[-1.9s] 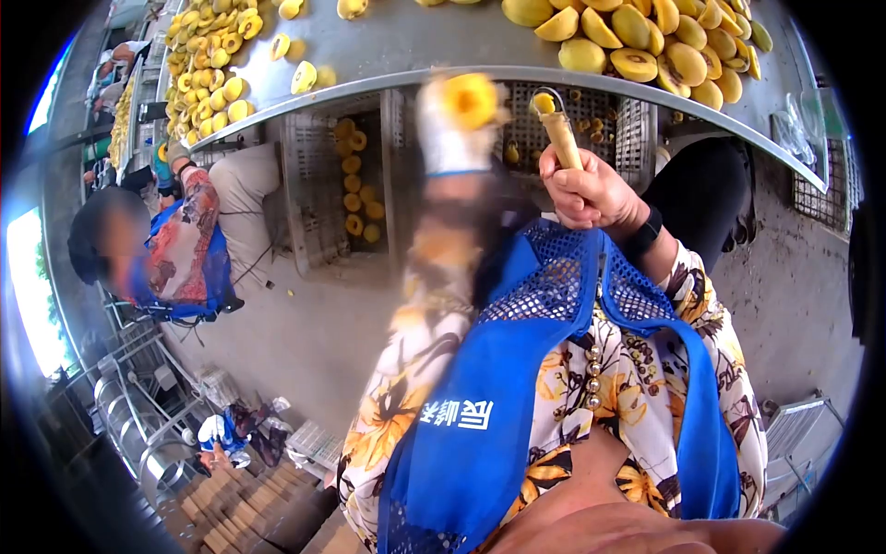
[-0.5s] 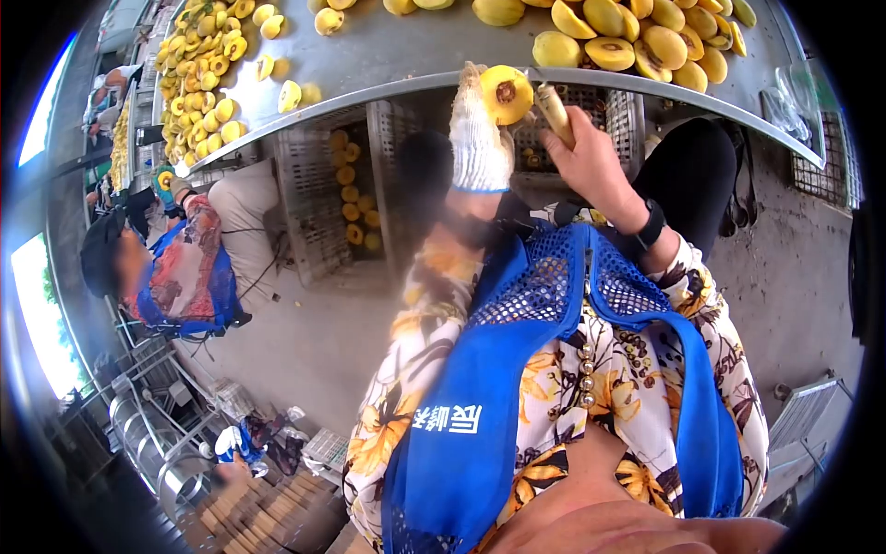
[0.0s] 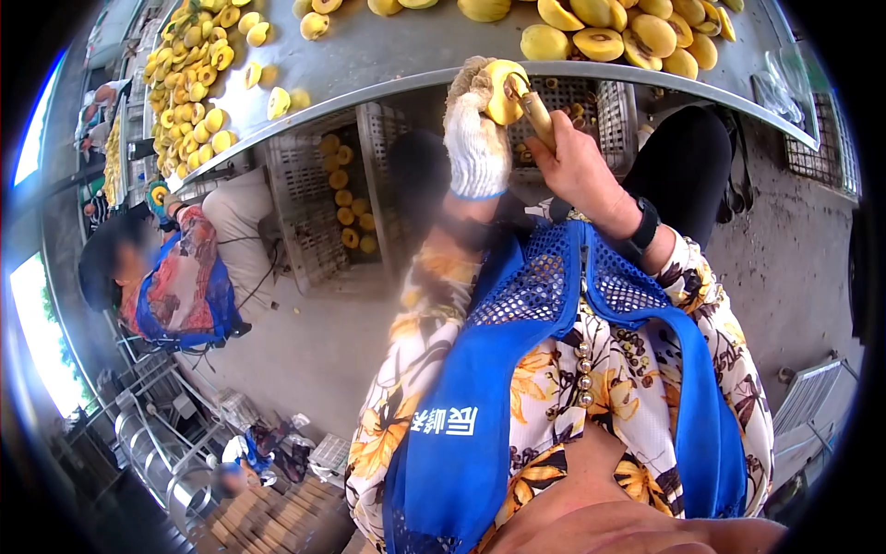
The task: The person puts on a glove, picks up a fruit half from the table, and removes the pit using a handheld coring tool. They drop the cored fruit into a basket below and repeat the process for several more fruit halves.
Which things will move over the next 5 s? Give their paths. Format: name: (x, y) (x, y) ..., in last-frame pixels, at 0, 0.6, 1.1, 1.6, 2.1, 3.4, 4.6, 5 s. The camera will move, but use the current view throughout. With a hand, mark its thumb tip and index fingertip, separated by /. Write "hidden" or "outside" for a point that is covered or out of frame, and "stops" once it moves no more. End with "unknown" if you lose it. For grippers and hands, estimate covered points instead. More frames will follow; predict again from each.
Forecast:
wooden-handled coring tool: (537, 115) (528, 133) (523, 137) (525, 142) (523, 140) (510, 148) (496, 143) (530, 133)
yellow peach half: (504, 91) (511, 94) (511, 101) (515, 105) (517, 104) (503, 113) (464, 110) (297, 173)
left hand: (478, 90)/(484, 70) (490, 72)/(495, 78) (489, 65)/(508, 83) (518, 98)/(513, 83) (513, 100)/(499, 78) (482, 81)/(492, 90) (426, 88)/(450, 94) (311, 155)/(303, 159)
right hand: (532, 143)/(549, 133) (521, 158)/(531, 153) (518, 175)/(516, 167) (522, 175)/(518, 168) (520, 178)/(517, 169) (509, 188)/(503, 175) (501, 183)/(492, 174) (522, 164)/(524, 157)

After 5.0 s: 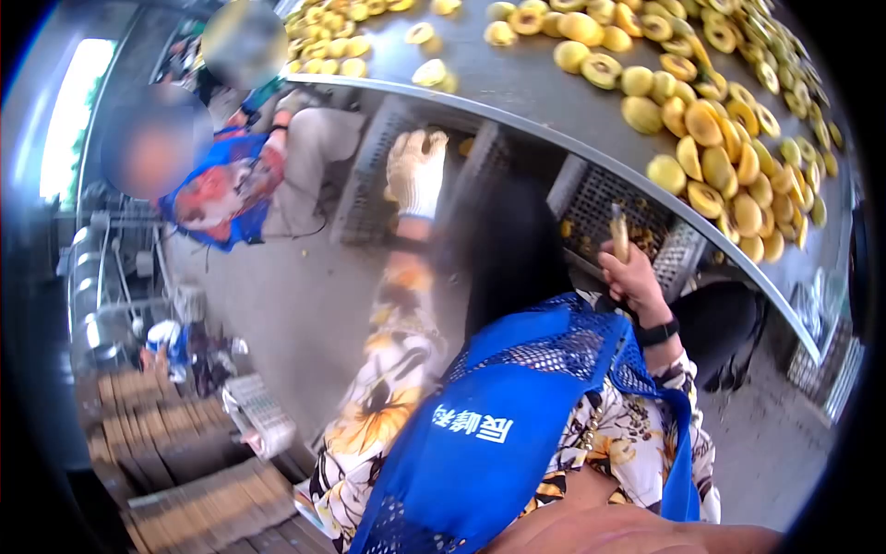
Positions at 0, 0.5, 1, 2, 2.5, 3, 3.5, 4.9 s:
wooden-handled coring tool: (620, 235) (653, 245) (651, 237) (625, 212) (627, 219) (627, 243) (650, 230) (619, 239)
yellow peach half: (641, 115) (649, 110) (641, 129) (613, 185) (635, 184) (646, 188) (652, 196) (632, 210)
left hand: (451, 139)/(440, 136) (652, 116)/(653, 101) (636, 132)/(628, 119) (596, 140)/(616, 158) (619, 173)/(619, 161) (644, 155)/(651, 187) (652, 175)/(652, 170) (633, 188)/(633, 183)
right hand: (602, 255)/(604, 250) (636, 260)/(638, 252) (639, 249)/(649, 229) (623, 237)/(633, 235) (614, 233)/(616, 234) (809, 348)/(798, 336) (635, 245)/(653, 235) (598, 266)/(596, 255)

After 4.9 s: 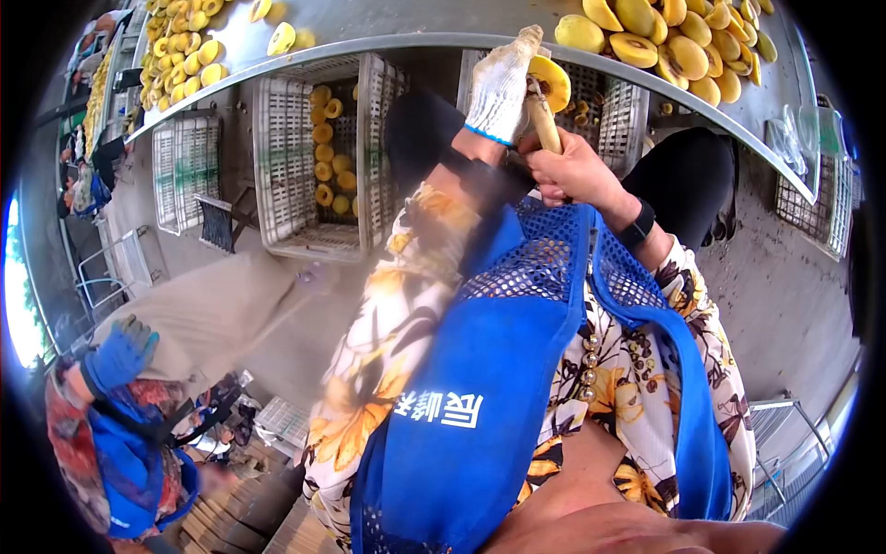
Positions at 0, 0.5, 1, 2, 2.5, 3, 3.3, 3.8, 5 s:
wooden-handled coring tool: (544, 122) (549, 117) (550, 118) (621, 59) (581, 75) (568, 108) (566, 104) (545, 125) (539, 124)
yellow peach half: (548, 84) (498, 72) hidden hidden hidden hidden hidden hidden hidden
yellow peach half: hidden hidden hidden hidden (553, 120) (532, 80) (546, 83) (539, 99) (526, 93)
left hand: (539, 59)/(539, 55) (464, 36)/(496, 52) outside (573, 64)/(574, 7) (550, 85)/(561, 81) (534, 77)/(537, 64) (521, 57)/(536, 55) (533, 71)/(538, 70) (521, 56)/(539, 78)
right hand: (531, 162)/(524, 149) (537, 162)/(524, 150) (543, 143)/(543, 131) (614, 68)/(595, 62) (569, 97)/(577, 59) (560, 132)/(581, 135) (559, 132)/(581, 131) (554, 160)/(564, 144) (536, 150)/(548, 145)

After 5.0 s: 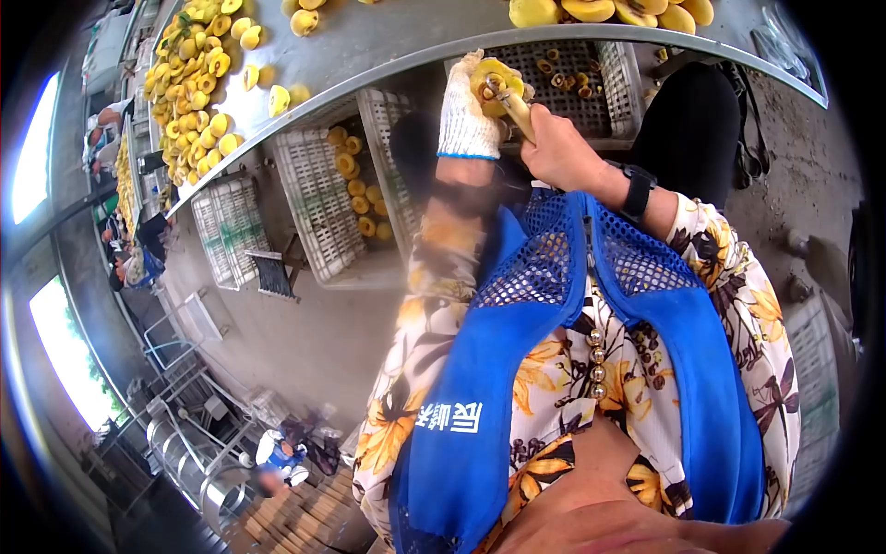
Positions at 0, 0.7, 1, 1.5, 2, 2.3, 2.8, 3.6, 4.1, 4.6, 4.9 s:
wooden-handled coring tool: (518, 111) (522, 112) (519, 113) (523, 119) (520, 124) (522, 129) (519, 135) (542, 106) (534, 115) (514, 70) (510, 78)
yellow peach half: (496, 86) (505, 76) (505, 79) (506, 88) (513, 95) (512, 94) (514, 99) (412, 129) hidden hidden hidden
yellow peach half: hidden hidden hidden hidden hidden hidden hidden hidden outside (402, 26) (477, 65)
left hand: (477, 52)/(502, 67) (487, 45)/(501, 57) (505, 51)/(505, 63) (491, 57)/(497, 65) (499, 64)/(507, 65) (484, 63)/(504, 66) (499, 74)/(495, 66) (369, 116)/(409, 114) outside (351, 15)/(388, 3) (441, 55)/(456, 43)
right hand: (523, 137)/(534, 129) (524, 140)/(532, 129) (521, 141)/(525, 135) (522, 143)/(534, 129) (516, 159)/(526, 157) (520, 153)/(522, 146) (517, 169)/(515, 162) (534, 135)/(538, 135) (530, 145)/(537, 135) (510, 97)/(530, 80) (513, 105)/(530, 92)

